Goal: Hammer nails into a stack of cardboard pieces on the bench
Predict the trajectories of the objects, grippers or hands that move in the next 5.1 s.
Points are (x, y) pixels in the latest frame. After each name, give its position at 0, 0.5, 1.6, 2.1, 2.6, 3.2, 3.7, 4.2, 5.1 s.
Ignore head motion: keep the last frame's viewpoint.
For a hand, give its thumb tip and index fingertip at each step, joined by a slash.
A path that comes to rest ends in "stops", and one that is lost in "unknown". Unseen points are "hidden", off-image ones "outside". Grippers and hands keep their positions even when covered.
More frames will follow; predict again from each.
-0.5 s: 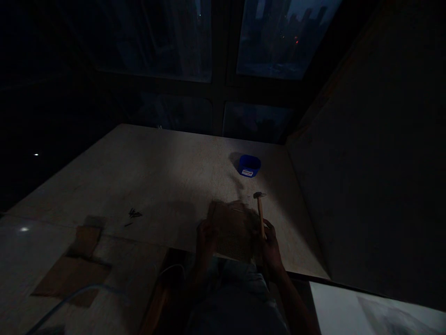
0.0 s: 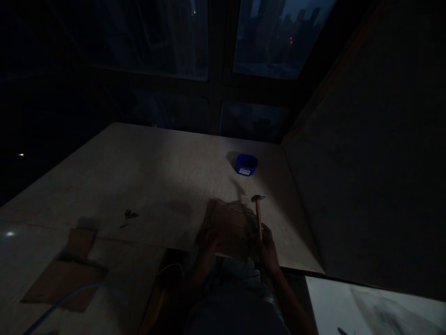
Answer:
wooden-handled hammer: (259, 221) (258, 224) (248, 232) (256, 229) (261, 220) (247, 208) (266, 227) (254, 240) (263, 233)
stack of brown cardboard pieces: (229, 229) (227, 227) (229, 220) (228, 224) stops
small dark nail: (124, 225) (124, 225) (124, 225) (124, 225) (124, 225) (124, 225) (124, 225) (124, 229) (188, 213)
right hand: (254, 235)/(254, 229) (254, 236)/(254, 229) (246, 251)/(243, 244) (251, 245)/(249, 240) (256, 231)/(254, 222) (243, 220)/(243, 210) (260, 228)/(261, 239) (248, 247)/(245, 251) (258, 240)/(254, 238)

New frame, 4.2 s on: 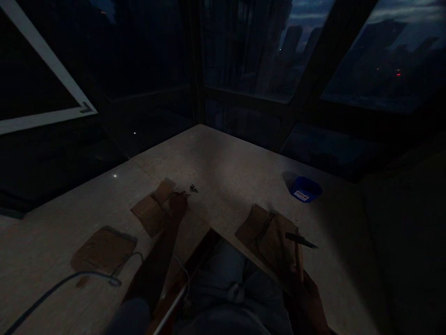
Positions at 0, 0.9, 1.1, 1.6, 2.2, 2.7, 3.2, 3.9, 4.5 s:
wooden-handled hammer: (300, 264) (312, 264) (313, 260) (316, 259) (307, 256) (307, 257) (305, 255) (302, 253) (314, 261)
small dark nail: (187, 195) (242, 204) (280, 215) (292, 222) (293, 226) (294, 227) (294, 224) (281, 215) (291, 224)
left hand: (186, 196)/(187, 194) (240, 198)/(239, 203) (277, 214)/(273, 217) (286, 221)/(287, 221) (283, 225)/(289, 224) (287, 227)/(295, 229) (287, 225)/(292, 224) (279, 216)/(280, 212) (286, 225)/(292, 223)
right hand: (292, 267)/(284, 271) (306, 267)/(298, 265) (308, 259)/(298, 258) (311, 259)/(301, 258) (301, 256)/(294, 254) (297, 253)/(293, 252) (293, 252)/(294, 253) (287, 252)/(292, 254) (303, 257)/(303, 257)

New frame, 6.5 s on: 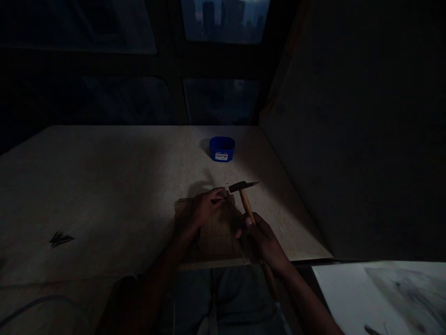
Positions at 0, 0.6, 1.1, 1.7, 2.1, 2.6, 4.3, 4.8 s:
wooden-handled hammer: (249, 212) (246, 209) (246, 208) (248, 213) (252, 218) (251, 222) hidden (262, 231)
small dark nail: hidden hidden hidden hidden hidden hidden (55, 248) (43, 249)
left hand: (223, 201)/(224, 189) (222, 202)/(223, 188) (222, 202)/(223, 187) (218, 202)/(218, 185) (140, 215)/(136, 205) (62, 250)/(68, 243) (56, 252)/(60, 254) (50, 257)/(50, 256)
right hand: (247, 217)/(239, 226) (241, 216)/(241, 225) (242, 216)/(240, 223) (244, 219)/(243, 228) (248, 226)/(247, 233) (246, 235)/(246, 236) unknown

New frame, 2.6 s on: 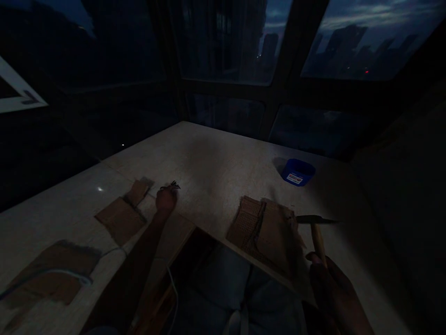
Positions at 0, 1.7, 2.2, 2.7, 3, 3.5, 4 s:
wooden-handled hammer: (319, 248) hidden (333, 264) (328, 263) (327, 263) (311, 251) (307, 252)
small dark nail: hidden (171, 187) (170, 184) (234, 184) (280, 207) (284, 215) (284, 214)
left hand: (175, 190)/(176, 188) (172, 189)/(171, 192) (170, 190)/(170, 189) (236, 184)/(232, 184) (281, 209)/(280, 209) (284, 214)/(284, 215) (281, 214)/(284, 217)

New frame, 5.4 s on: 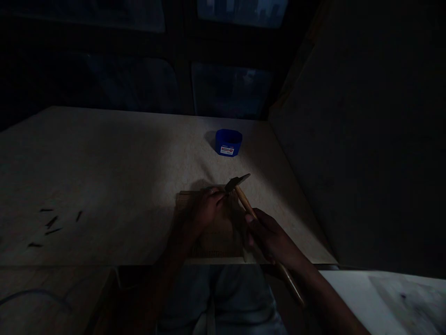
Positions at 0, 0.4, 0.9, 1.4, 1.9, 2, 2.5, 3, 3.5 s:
wooden-handled hammer: (249, 208) (249, 205) (246, 209) (251, 206) (244, 209) (247, 208) (248, 210) (256, 218) (259, 218)
left hand: (223, 199)/(228, 198) (225, 199)/(227, 200) (224, 200)/(227, 201) (224, 199)/(228, 200) (223, 199)/(226, 202) (223, 199)/(227, 202) (223, 198)/(227, 199) (214, 196)/(219, 188) (103, 226)/(105, 216)
right hand: (246, 213)/(246, 227) (246, 212)/(247, 226) (241, 215)/(242, 224) (245, 212)/(244, 221) (241, 214)/(241, 223) (244, 214)/(243, 222) (244, 215)/(242, 225) (251, 224)/(251, 234) (258, 235)/(254, 240)

